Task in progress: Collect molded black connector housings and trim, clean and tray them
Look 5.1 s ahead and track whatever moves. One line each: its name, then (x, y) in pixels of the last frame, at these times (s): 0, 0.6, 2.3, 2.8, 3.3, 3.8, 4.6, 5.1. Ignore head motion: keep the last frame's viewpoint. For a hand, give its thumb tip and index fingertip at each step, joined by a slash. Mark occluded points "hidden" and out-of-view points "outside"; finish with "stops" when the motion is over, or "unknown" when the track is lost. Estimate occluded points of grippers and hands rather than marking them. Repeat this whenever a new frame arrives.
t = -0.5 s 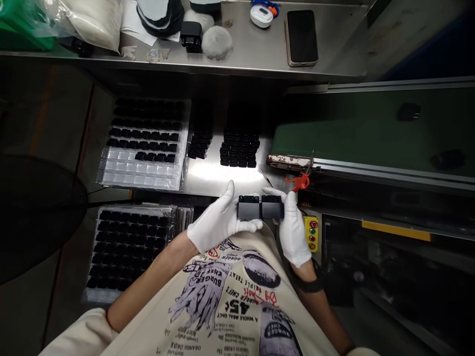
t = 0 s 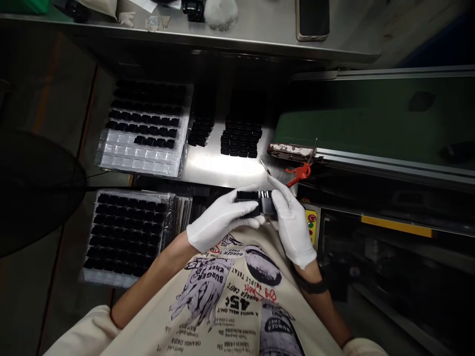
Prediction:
black connector housing: (248, 202) (254, 208) (240, 225) (233, 228) (233, 219) (235, 217) (234, 208) (217, 201)
black connector housing: (269, 203) (277, 209) (270, 223) (263, 227) (261, 229) (264, 229) (266, 224) (252, 212)
left hand: (258, 201)/(259, 188) (279, 223)/(267, 193) (243, 208)/(258, 199) (232, 208)/(254, 202) (258, 226)/(254, 211) (265, 227)/(258, 208) (264, 214)/(257, 191) (236, 200)/(238, 189)
right hand: (275, 190)/(267, 178) (284, 200)/(281, 182) (259, 224)/(266, 191) (249, 239)/(261, 195) (248, 243)/(255, 201) (249, 241)/(252, 202) (282, 210)/(257, 185) (241, 210)/(246, 186)

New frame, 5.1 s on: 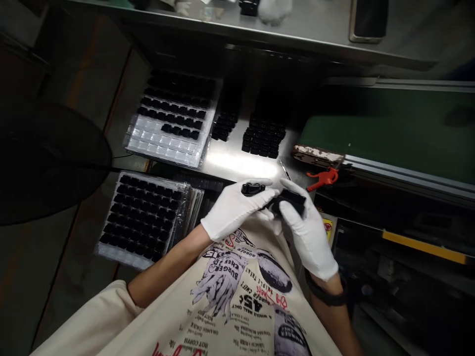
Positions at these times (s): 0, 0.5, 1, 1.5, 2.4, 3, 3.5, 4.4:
black connector housing: (254, 190) (109, 226) (88, 239) (85, 246) (105, 239) (113, 239) (105, 252) (135, 238)
black connector housing: (289, 205) (190, 194) (115, 221) (124, 242) (130, 253) (135, 249) (139, 252) (157, 243)
left hand: (279, 190)/(274, 182) (105, 208)/(117, 199) (79, 222)/(86, 219) (75, 235)/(107, 221) (104, 251)/(133, 224) (113, 257)/(140, 223) (106, 224)/(132, 234) (122, 236)/(150, 211)
right hand: (281, 201)/(283, 180) (181, 189)/(191, 199) (109, 209)/(110, 219) (122, 225)/(122, 227) (138, 225)/(127, 233) (135, 236)/(145, 235) (143, 239)/(143, 238) (156, 237)/(161, 227)

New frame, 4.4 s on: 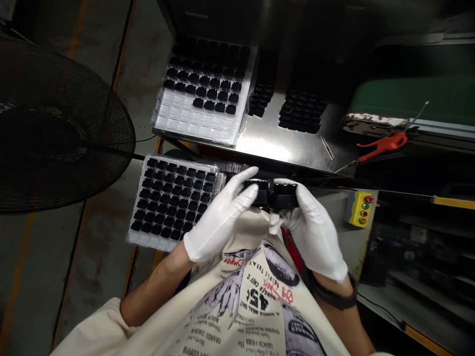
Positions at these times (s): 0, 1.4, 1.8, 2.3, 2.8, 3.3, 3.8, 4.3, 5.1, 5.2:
black connector housing: (256, 193) (246, 181) (246, 184) (247, 186) (260, 183) (273, 170) (272, 146) (275, 144) (277, 164) (276, 167)
black connector housing: (284, 196) (291, 188) (296, 190) (290, 193) (293, 193) (288, 176) (302, 143) stops
orange air blow gun: (387, 145) (387, 145) (387, 145) (387, 145) (387, 145) (387, 145) (387, 145) (383, 146) (324, 183) (321, 186)
left hand: (256, 185)/(258, 167) (270, 184)/(257, 157) (258, 176)/(270, 168) (238, 161)/(271, 168) (253, 162)/(277, 164) (272, 154)/(270, 153) (280, 143)/(275, 145) (275, 134)/(271, 140) (276, 158)/(274, 163) (274, 162)/(273, 167)
right hand: (298, 185)/(275, 182) (282, 186)/(280, 176) (282, 188)/(277, 176) (286, 178)/(275, 176) (314, 157)/(279, 180) (300, 160)/(286, 158) (309, 137)/(313, 135) (363, 147)/(359, 153) (317, 192)/(319, 197) (315, 194)/(316, 200)

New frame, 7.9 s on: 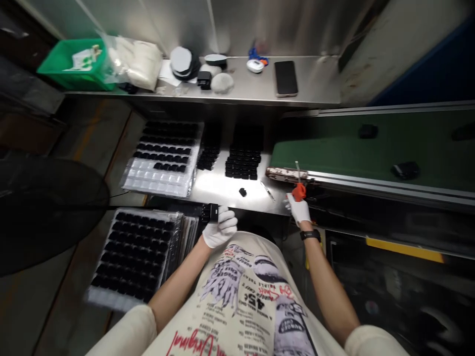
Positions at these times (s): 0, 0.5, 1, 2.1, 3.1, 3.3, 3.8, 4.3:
black connector housing: (210, 213) (194, 241) (216, 258) (248, 254) (242, 254) (244, 249) (278, 225) (288, 203)
left hand: (226, 209)/(218, 219) (184, 244)/(200, 239) (215, 256)/(215, 251) (224, 231)/(227, 233) (231, 225)/(232, 237) (233, 221)/(234, 234) (266, 204)/(269, 213) (280, 183)/(285, 192)
right hand: (289, 194)/(287, 201) (275, 226)/(277, 226) (272, 227)/(274, 223) (227, 251)/(236, 228) (214, 264)/(227, 228) (218, 255)/(233, 222) (258, 224)/(268, 209) (273, 206)/(279, 192)

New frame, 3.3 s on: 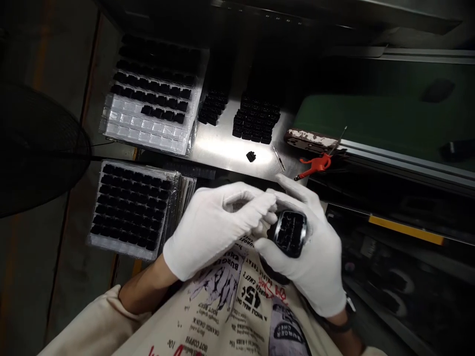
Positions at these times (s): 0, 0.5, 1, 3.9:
black connector housing: (289, 232) (334, 204) (344, 175) hidden
black connector housing: (251, 156) (251, 156) (251, 156) (225, 180)
orange air blow gun: (318, 165) (318, 165) (318, 165) (291, 180)
left hand: (278, 195)/(272, 211) (324, 173)/(321, 187) (345, 144)/(345, 159) (225, 181)/(221, 183)
right hand: (249, 236)/(268, 194) (298, 198)/(314, 180) (314, 176)/(324, 159) (280, 187)/(280, 186)

